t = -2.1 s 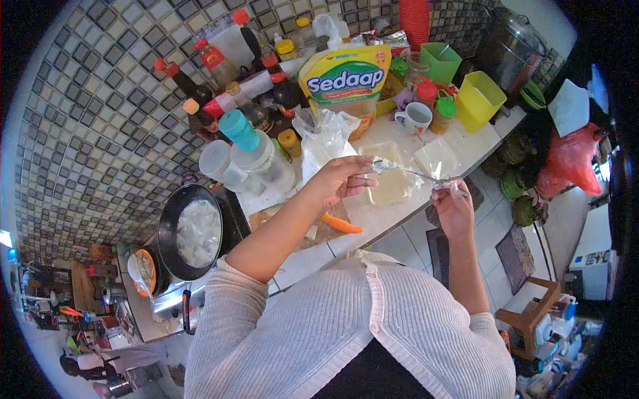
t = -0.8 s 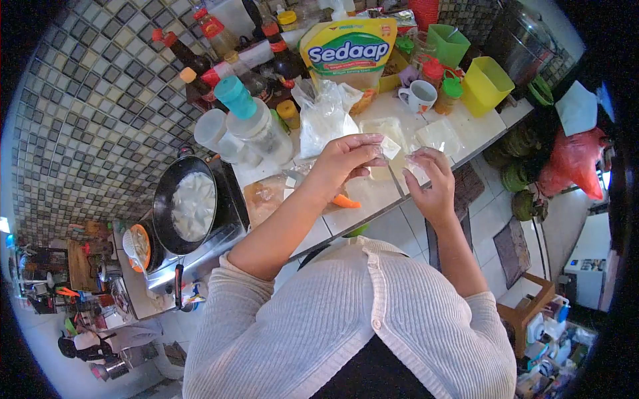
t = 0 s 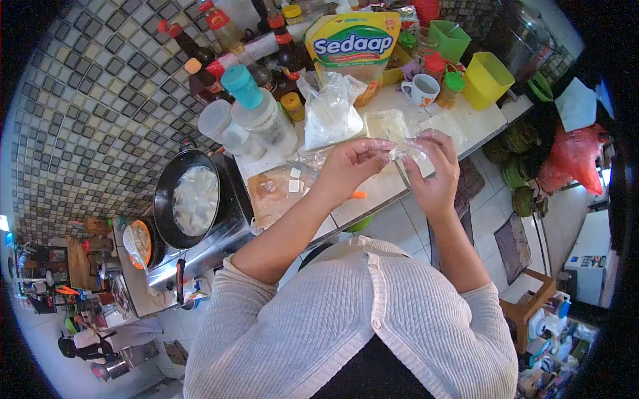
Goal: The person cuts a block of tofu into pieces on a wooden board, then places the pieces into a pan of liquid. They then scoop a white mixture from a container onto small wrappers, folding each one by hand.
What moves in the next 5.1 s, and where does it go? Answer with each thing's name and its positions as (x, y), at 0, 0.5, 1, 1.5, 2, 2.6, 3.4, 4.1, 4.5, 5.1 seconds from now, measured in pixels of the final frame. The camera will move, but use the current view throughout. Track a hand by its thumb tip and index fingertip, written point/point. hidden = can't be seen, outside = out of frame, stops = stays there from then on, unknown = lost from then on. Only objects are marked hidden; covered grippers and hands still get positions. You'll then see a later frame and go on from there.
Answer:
metal spoon: (400, 172) (400, 172) (400, 172) (400, 172) (400, 172) (406, 164) (409, 142) (421, 144) (426, 144) (419, 144)
small white tofu piece: (394, 154) (300, 159) (169, 197) hidden hidden hidden hidden hidden hidden hidden
left hand: (387, 161)/(390, 147) (296, 170)/(297, 156) (174, 196)/(173, 195) (174, 206)/(176, 204) (244, 208)/(246, 196) (289, 176)/(278, 165) (293, 174)/(286, 166) (292, 173)/(288, 171) (293, 172)/(290, 169) (296, 176)/(291, 172)
right hand: (405, 157)/(412, 144) (306, 163)/(309, 155) (296, 170)/(296, 157) (316, 179)/(315, 166) (337, 190)/(339, 180) (403, 178)/(416, 163) (416, 141)/(413, 138) (451, 142)/(439, 144) (456, 142)/(445, 144) (445, 143)/(435, 143)

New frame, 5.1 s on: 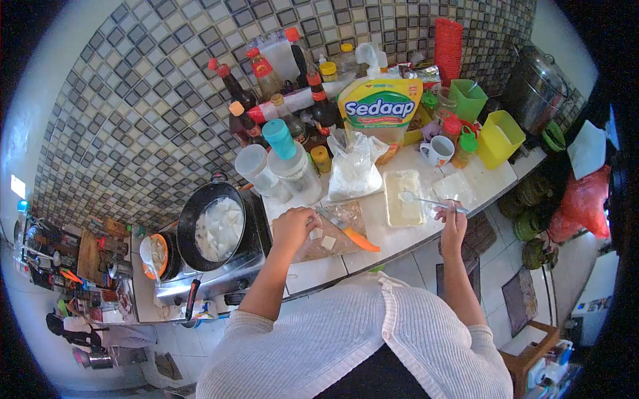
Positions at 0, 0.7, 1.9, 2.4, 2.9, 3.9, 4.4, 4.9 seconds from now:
metal spoon: (431, 202) (436, 198) (439, 196) (441, 194) (435, 195) (429, 210) (403, 233) (403, 233)
small white tofu piece: hidden (311, 220) (375, 201) (400, 193) (403, 201) (398, 193) (405, 195) (409, 204)
left hand: (318, 224)/(313, 220) (306, 216)/(306, 212) (371, 200)/(374, 193) (391, 191)/(395, 177) (394, 201)/(398, 178) (390, 198)/(385, 162) (386, 207)/(395, 182) (390, 213)/(403, 194)
right hand: (452, 204)/(443, 204) (456, 201)/(447, 201) (465, 200)/(455, 198) (471, 203)/(461, 202) (475, 200)/(468, 205) (433, 222)/(431, 213) (419, 219)/(421, 209) (416, 222)/(418, 219)

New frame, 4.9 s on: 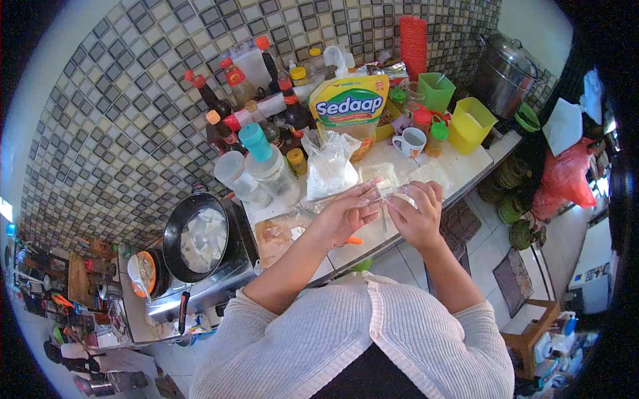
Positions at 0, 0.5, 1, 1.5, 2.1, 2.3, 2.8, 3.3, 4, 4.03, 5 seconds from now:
metal spoon: (383, 217) (383, 217) (383, 217) (383, 217) hidden hidden hidden hidden (370, 220) (372, 220) (402, 183)
small white tofu piece: (384, 190) (377, 191) (372, 191) (365, 191) (348, 192) (342, 192) (239, 246) hidden hidden hidden hidden
left hand: (366, 198)/(378, 181) (357, 199)/(370, 181) (362, 202)/(371, 187) (360, 205)/(364, 191) (340, 208)/(341, 183) (313, 218)/(312, 195) (222, 280)/(223, 268) (216, 286)/(220, 276) (290, 241)/(288, 229) (290, 241)/(289, 229) (302, 224)/(301, 218)
right hand: (393, 205)/(394, 201) (385, 206)/(384, 199) (382, 203)/(384, 194) (373, 194)/(380, 184) (352, 198)/(353, 189) (339, 204)/(339, 196) (243, 247)/(243, 244) (270, 213)/(267, 204) (383, 239)/(388, 222) (382, 239)/(389, 221) (414, 187)/(408, 182)

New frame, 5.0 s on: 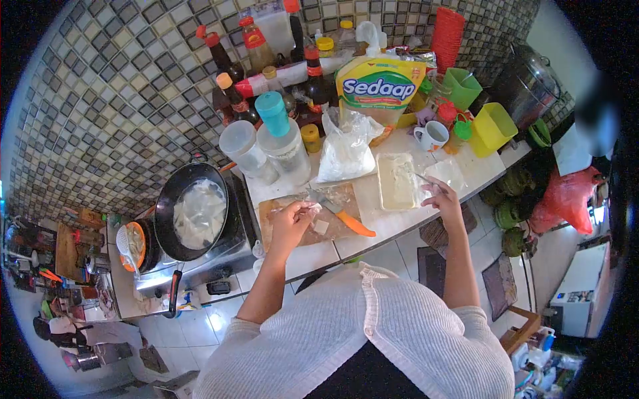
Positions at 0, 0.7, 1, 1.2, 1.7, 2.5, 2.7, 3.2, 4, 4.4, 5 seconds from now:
metal spoon: (424, 180) (417, 186) (437, 182) (445, 178) (439, 181) (443, 176) (444, 179) (452, 171) (386, 209) stops
small white tofu piece: (316, 208) (358, 177) (376, 178) (389, 177) (399, 171) (401, 167) (405, 165) (405, 151) (417, 162) (419, 173) (418, 169)
left hand: (315, 211)/(314, 204) (355, 177)/(353, 174) (371, 175)/(370, 174) (385, 173)/(386, 173) (396, 170)/(396, 154) (392, 168)/(393, 149) (397, 168)/(398, 151) (394, 154)/(394, 136) (407, 166)/(404, 135) (411, 175)/(413, 156) (405, 162)/(411, 154)
right hand: (435, 186)/(428, 179) (434, 190)/(425, 189) (462, 188)/(450, 186) (471, 189)/(459, 186) (475, 195)/(462, 193) (479, 202)/(466, 199) (481, 203)/(471, 200) (490, 202)/(483, 197) (415, 204)/(419, 189) (425, 188)/(430, 186) (422, 185)/(427, 181)

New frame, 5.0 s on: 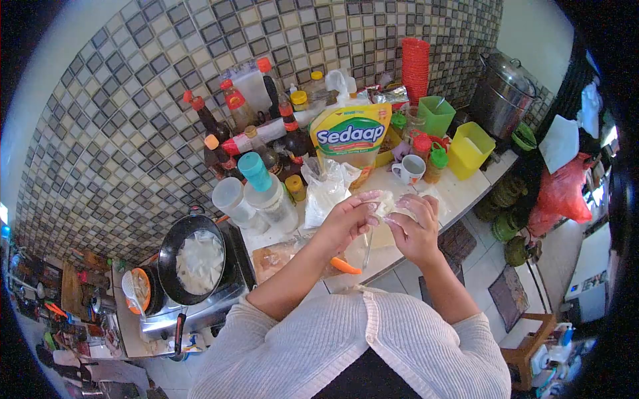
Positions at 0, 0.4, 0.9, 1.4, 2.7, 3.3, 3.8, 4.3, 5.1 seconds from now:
small white tofu piece: (383, 208) (381, 212) (379, 216) (382, 214) (374, 218) (309, 232) (198, 273) (190, 256) hidden
left hand: (370, 205)/(377, 195) (373, 212)/(379, 195) (369, 219)/(374, 196) (373, 217)/(374, 196) (373, 229)/(376, 213) (308, 237)/(309, 229) (207, 268)/(205, 264) (197, 252)/(195, 248) (288, 265)/(288, 254)
right hand: (390, 222)/(392, 218) (389, 222)/(391, 214) (388, 225)/(391, 218) (393, 220)/(395, 219) (385, 226)/(389, 219) (346, 232)/(351, 225) (315, 239)/(318, 232) (318, 257)/(319, 251) (364, 265)/(364, 248)

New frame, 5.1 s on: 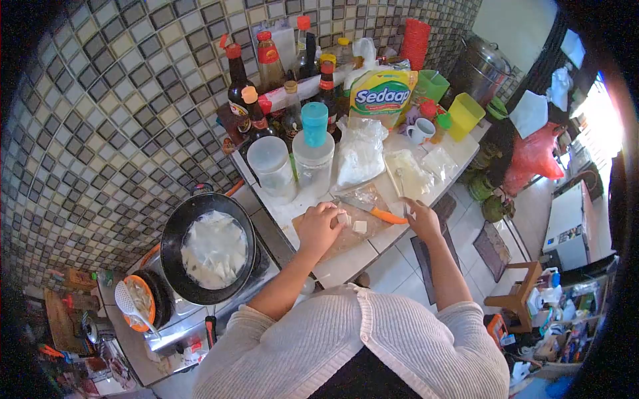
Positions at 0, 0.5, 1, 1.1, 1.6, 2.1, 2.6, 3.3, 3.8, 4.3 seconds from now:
metal spoon: (402, 188) (413, 189) (431, 181) (434, 180) (434, 175) (426, 183) (437, 175) (452, 168) (463, 158) (463, 162)
small white tofu piece: (345, 219) (345, 219) (345, 219) (345, 219) (345, 219) (352, 221) (367, 202) (387, 175) (428, 157) (437, 156)
left hand: (344, 225)/(342, 213) (336, 217)/(333, 212) (336, 212)/(334, 207) (339, 206)/(335, 202) (351, 215)/(348, 214) (356, 219)/(353, 213) (358, 219)/(353, 216) (394, 174)/(388, 169) (431, 151)/(428, 146) (444, 153)/(440, 146)
right hand: (409, 214)/(406, 198) (426, 193)/(419, 197) (456, 191)/(445, 193) (459, 190)/(448, 192) (457, 178)/(447, 184) (438, 184)/(432, 190) (453, 173)/(445, 182) (474, 167)/(462, 172) (488, 170)/(480, 170) (485, 172)/(484, 172)

